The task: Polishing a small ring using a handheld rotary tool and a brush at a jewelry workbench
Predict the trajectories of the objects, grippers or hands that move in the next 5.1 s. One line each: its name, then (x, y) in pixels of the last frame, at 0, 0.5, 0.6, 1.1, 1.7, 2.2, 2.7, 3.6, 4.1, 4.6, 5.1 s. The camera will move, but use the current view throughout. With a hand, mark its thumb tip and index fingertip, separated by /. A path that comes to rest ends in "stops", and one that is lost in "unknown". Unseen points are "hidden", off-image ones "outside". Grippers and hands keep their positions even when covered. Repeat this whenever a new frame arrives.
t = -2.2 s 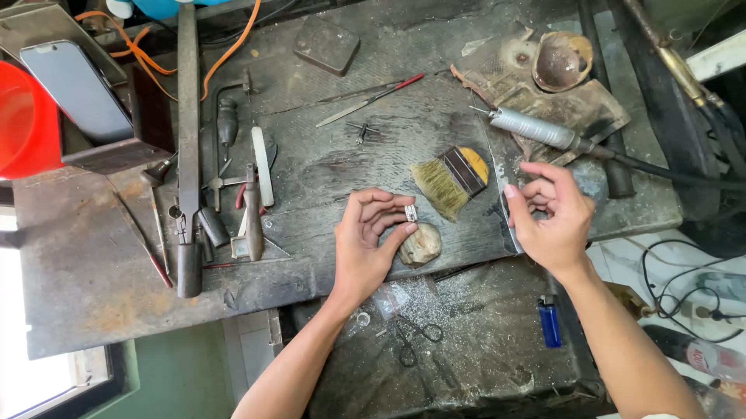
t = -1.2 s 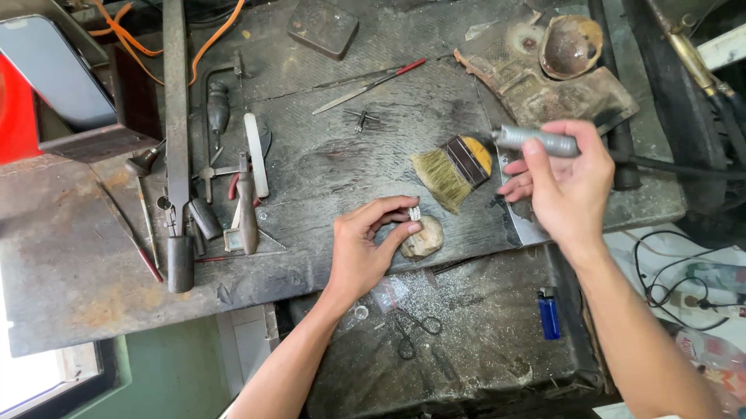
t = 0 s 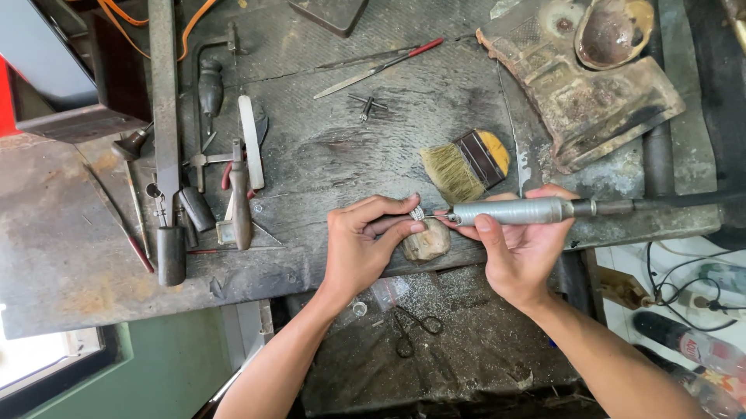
silver rotary tool handpiece: (516, 212) (514, 216) (513, 216) (514, 215) (511, 208) (510, 204) (509, 201) (506, 196) (505, 196) (512, 196) (513, 200)
right hand: (477, 216)/(526, 193) (473, 219)/(523, 201) (473, 220)/(521, 201) (477, 217)/(523, 201) (473, 212)/(517, 194) (478, 209)/(520, 191) (472, 199)/(514, 181) (470, 198)/(507, 177) (470, 197)/(505, 177) (484, 194)/(519, 177) (478, 198)/(516, 181)

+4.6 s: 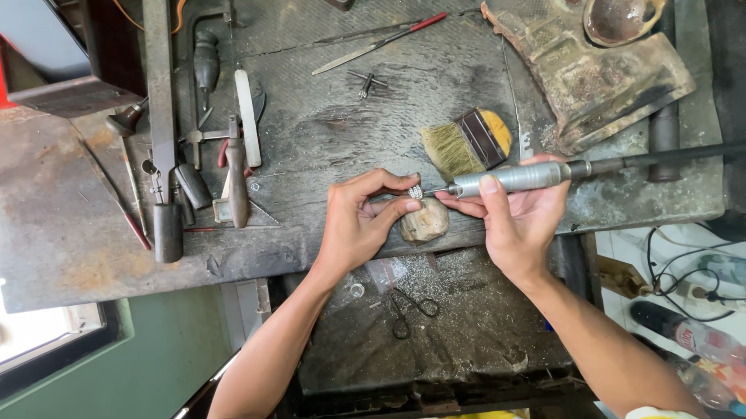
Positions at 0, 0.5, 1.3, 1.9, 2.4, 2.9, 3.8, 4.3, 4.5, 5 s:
right hand: (486, 177)/(523, 160) (480, 181)/(520, 165) (474, 183)/(516, 166) (474, 179)/(512, 160) (475, 177)/(508, 159) (475, 178)/(512, 156) (477, 180)/(514, 165) (476, 179)/(511, 161) stops

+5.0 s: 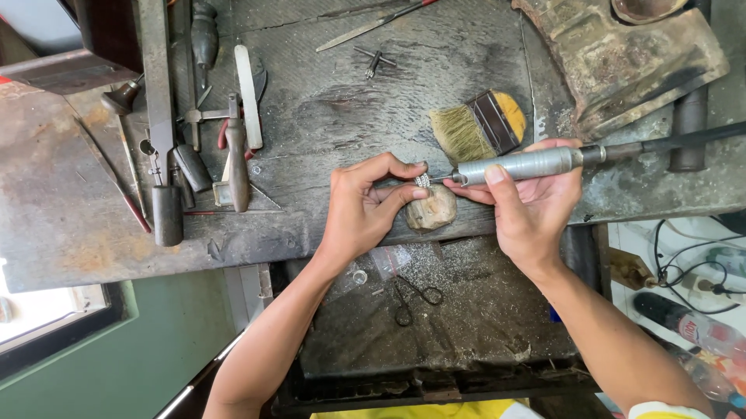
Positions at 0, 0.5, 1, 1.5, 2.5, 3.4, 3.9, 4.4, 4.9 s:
silver rotary tool handpiece: (522, 165) (521, 164) (520, 164) (531, 170) (523, 180) (521, 178) (521, 173) (520, 171) (526, 172)
right hand: (490, 164)/(528, 142) (489, 165)/(530, 142) (491, 163)/(530, 144) (505, 174)/(543, 152) (492, 180)/(544, 163) (491, 179)/(541, 160) (492, 175)/(541, 153) (490, 173)/(538, 153) (499, 172)/(548, 151)

